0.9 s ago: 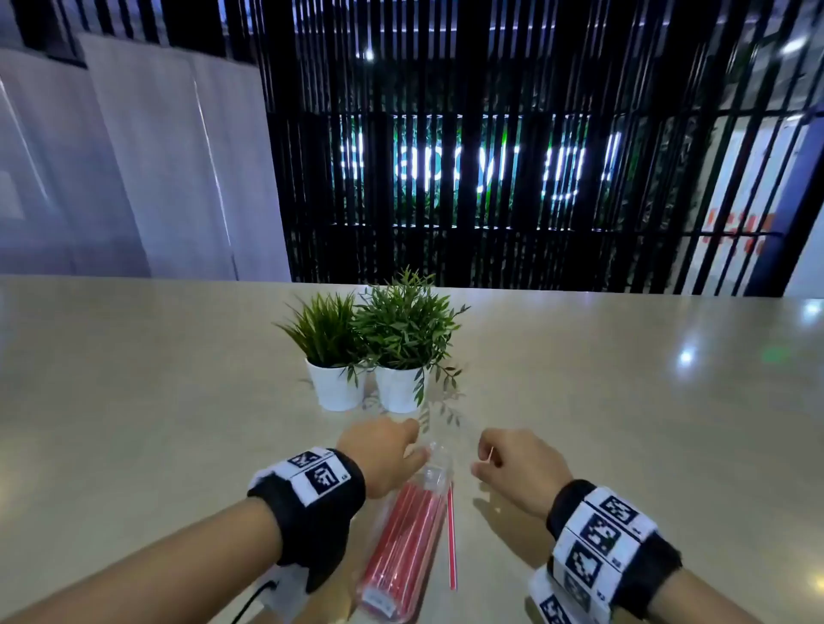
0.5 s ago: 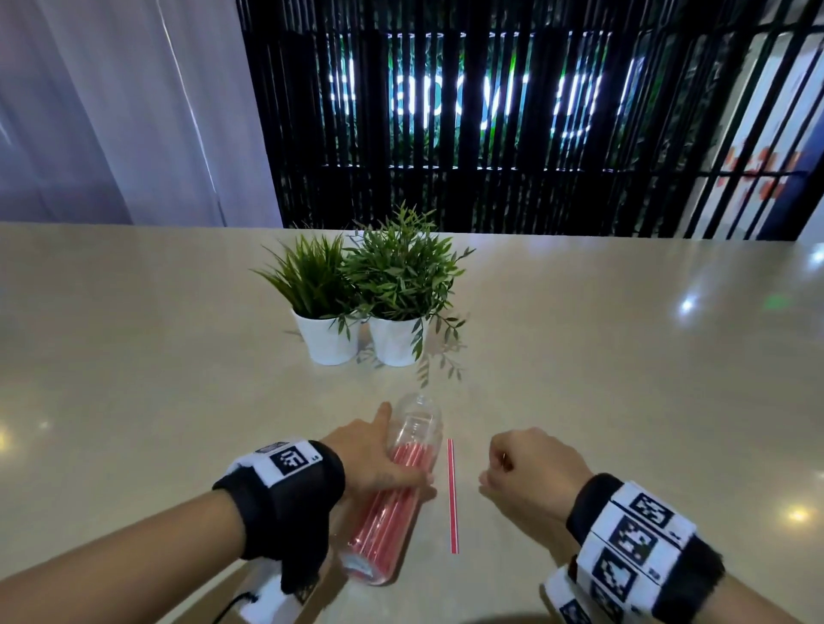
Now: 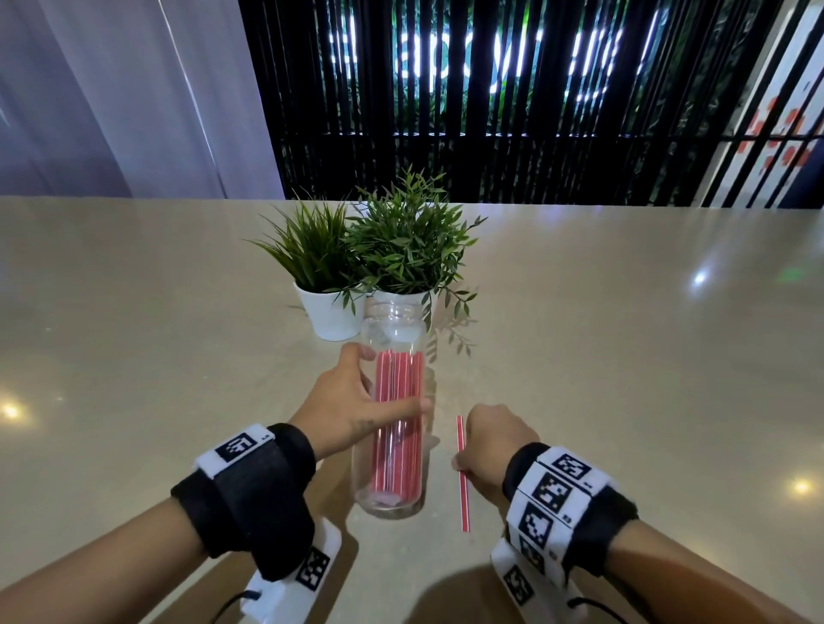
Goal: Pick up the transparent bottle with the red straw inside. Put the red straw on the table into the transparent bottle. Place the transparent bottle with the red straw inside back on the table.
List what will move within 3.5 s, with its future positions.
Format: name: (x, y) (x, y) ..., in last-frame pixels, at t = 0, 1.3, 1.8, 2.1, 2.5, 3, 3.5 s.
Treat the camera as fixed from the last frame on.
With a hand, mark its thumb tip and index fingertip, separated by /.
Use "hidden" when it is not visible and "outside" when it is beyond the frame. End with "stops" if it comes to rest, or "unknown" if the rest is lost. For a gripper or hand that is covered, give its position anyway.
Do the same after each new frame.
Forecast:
transparent bottle with red straws: (393, 412) (416, 405) (416, 399) (423, 397) (448, 401) (524, 349) (529, 298)
single red straw: (462, 473) (437, 223) hidden hidden hidden hidden hidden
left hand: (437, 402)/(387, 353) (454, 416)/(416, 340) (458, 407)/(415, 332) (462, 405)/(425, 338) (485, 424)/(436, 323) (511, 392)/(493, 318) (518, 326)/(506, 288)
right hand: (454, 456)/(466, 448) (430, 225)/(446, 228) (470, 203)/(480, 230) (453, 360)/(456, 317) (465, 409)/(449, 361) (525, 354)/(527, 316) (535, 315)/(543, 293)

